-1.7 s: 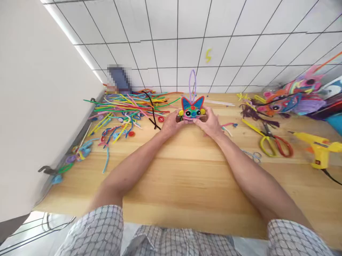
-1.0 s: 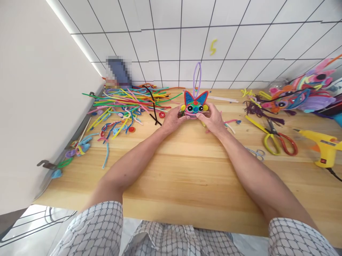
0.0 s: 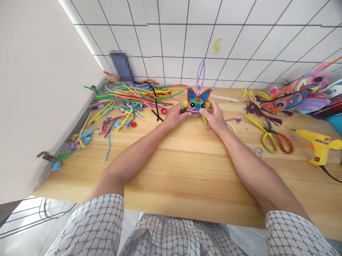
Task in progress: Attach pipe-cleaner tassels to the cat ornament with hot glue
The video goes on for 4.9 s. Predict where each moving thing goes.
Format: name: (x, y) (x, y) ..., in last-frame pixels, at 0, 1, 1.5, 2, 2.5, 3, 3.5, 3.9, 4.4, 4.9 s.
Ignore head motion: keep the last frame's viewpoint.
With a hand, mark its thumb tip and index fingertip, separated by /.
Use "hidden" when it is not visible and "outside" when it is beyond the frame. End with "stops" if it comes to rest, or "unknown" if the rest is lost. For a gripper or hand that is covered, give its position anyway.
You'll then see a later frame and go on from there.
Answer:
pink pipe cleaner: (230, 126) (230, 126) (230, 126) (230, 126) (225, 132) (220, 139) (215, 147) (219, 155) (148, 188) (119, 221)
left hand: (191, 113)/(189, 106) (190, 113)/(189, 109) (189, 112)/(188, 109) (186, 110)/(187, 102) (175, 94)/(177, 101) (191, 121)/(190, 127) (214, 158)/(219, 155) (222, 181)/(215, 184) (102, 208)/(114, 207) (97, 216)/(108, 218)
right hand: (199, 109)/(201, 101) (198, 110)/(203, 101) (198, 110)/(202, 102) (208, 103)/(211, 98) (211, 123)/(212, 122) (217, 134)/(216, 136) (217, 153)/(217, 159) (218, 174)/(207, 147) (206, 156)/(206, 158) (168, 180)/(154, 166)

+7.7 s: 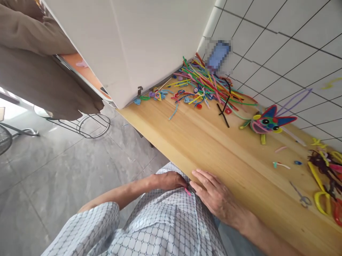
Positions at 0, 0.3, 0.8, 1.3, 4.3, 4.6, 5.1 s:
pink pipe cleaner: hidden (177, 175) (233, 146) (230, 169) (232, 169) (234, 163) (249, 159)
right hand: (200, 187)/(191, 181) (206, 191)/(201, 177) (250, 156)/(245, 168) (239, 163)/(236, 172) (245, 166)/(237, 165) (250, 159)/(241, 162) (279, 167)/(264, 170)

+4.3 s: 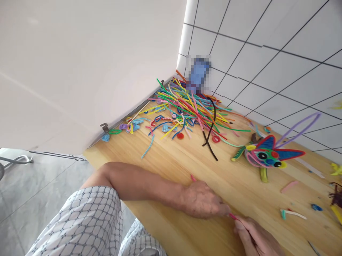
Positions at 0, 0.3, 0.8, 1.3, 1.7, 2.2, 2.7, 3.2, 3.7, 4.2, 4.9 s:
pink pipe cleaner: (227, 212) (229, 205) (248, 212) (273, 234) (252, 223) (252, 222) (249, 223) (247, 223) (249, 220) (256, 225) (261, 227)
left hand: (216, 209)/(216, 210) (217, 201)/(220, 200) (233, 208)/(231, 203) (267, 241)/(246, 236) (250, 234)/(246, 230) (246, 225)/(244, 220) (253, 231)/(247, 231) (249, 232)/(239, 231) (250, 231)/(239, 226) (252, 229)/(237, 225) (252, 231)/(244, 226)
right hand: (238, 224)/(229, 218) (243, 219)/(233, 216) outside/(263, 243) outside/(285, 235) (288, 251)/(260, 231) (293, 249)/(265, 233) (281, 250)/(257, 234) (287, 251)/(259, 233) (291, 248)/(263, 229) outside/(275, 231) (289, 248)/(265, 231)

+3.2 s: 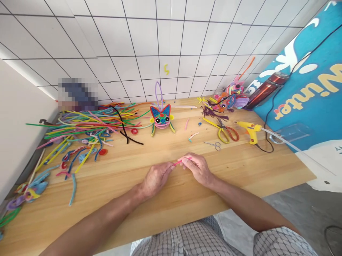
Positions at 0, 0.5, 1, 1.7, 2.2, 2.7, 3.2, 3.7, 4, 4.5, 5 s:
pink pipe cleaner: (177, 163) (177, 161) (179, 160) (181, 158) (185, 156) (184, 154) (188, 152) (184, 155) stops
dark purple pipe-cleaner tassel: hidden hidden hidden hidden hidden hidden hidden hidden hidden (220, 100) (235, 90)
left hand: (173, 167)/(174, 171) (173, 166)/(175, 169) (172, 164)/(173, 169) (172, 166)/(175, 166) (173, 166)/(171, 173) (173, 165)/(175, 168) (175, 170)/(177, 164) (174, 169)/(177, 165) (174, 166)/(176, 169) (172, 164)/(172, 171) (173, 164)/(174, 171)
right hand: (182, 158)/(177, 162) (184, 155)/(179, 158) (186, 154)/(181, 154) (182, 156)/(179, 159) (188, 152)/(184, 155) (186, 152)/(183, 154) (188, 148)/(185, 149) (220, 117)/(217, 116) (220, 114)/(220, 115) (232, 96)/(232, 97) (242, 87)/(240, 85)

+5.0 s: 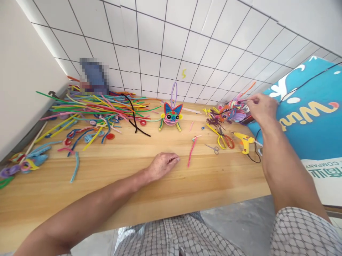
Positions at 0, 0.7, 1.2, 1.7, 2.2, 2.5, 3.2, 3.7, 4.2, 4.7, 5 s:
dark purple pipe-cleaner tassel: (239, 104) (191, 151) (176, 156) (167, 169) stops
left hand: (179, 158)/(177, 165) (182, 154)/(186, 154) (177, 148)/(175, 152) (180, 153)/(176, 157) (181, 155)/(177, 157) (182, 155)/(177, 158) (182, 157)/(179, 161) (181, 155)/(179, 159) stops
right hand: (246, 102)/(244, 101) (189, 149)/(185, 151) (181, 162)/(179, 165) (178, 154)/(177, 150) (179, 153)/(179, 154) (179, 154)/(179, 154) (181, 155)/(181, 156) (181, 154)/(180, 153) stops

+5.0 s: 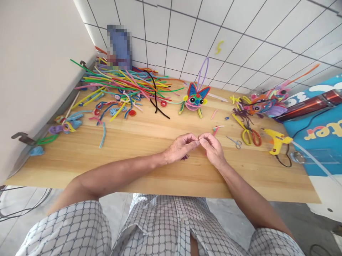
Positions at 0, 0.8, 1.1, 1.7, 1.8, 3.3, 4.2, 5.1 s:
colorful pipe-cleaner cat ornament: (196, 99) (194, 101) (196, 108) (195, 107) (195, 106) (197, 109) stops
dark purple pipe-cleaner tassel: (186, 155) (184, 154) (185, 154) (186, 154) (186, 154) (187, 143) (183, 142) (183, 143)
yellow hot glue gun: (277, 139) (277, 139) (277, 139) (277, 139) (277, 139) (301, 130) (222, 126) (223, 127)
left hand: (202, 142)/(197, 145) (198, 138)/(195, 142) (199, 139)/(195, 142) (199, 140)/(194, 142) (199, 140)/(194, 143) (201, 133)/(195, 137) (195, 125)/(193, 129) (195, 126)/(193, 130)
right hand: (199, 139)/(199, 140) (192, 90)/(193, 91) (209, 106)/(207, 106) (208, 108)/(206, 106) (208, 109)/(206, 106) (277, 133)/(285, 133) (215, 132)/(220, 138) (214, 133)/(221, 139)

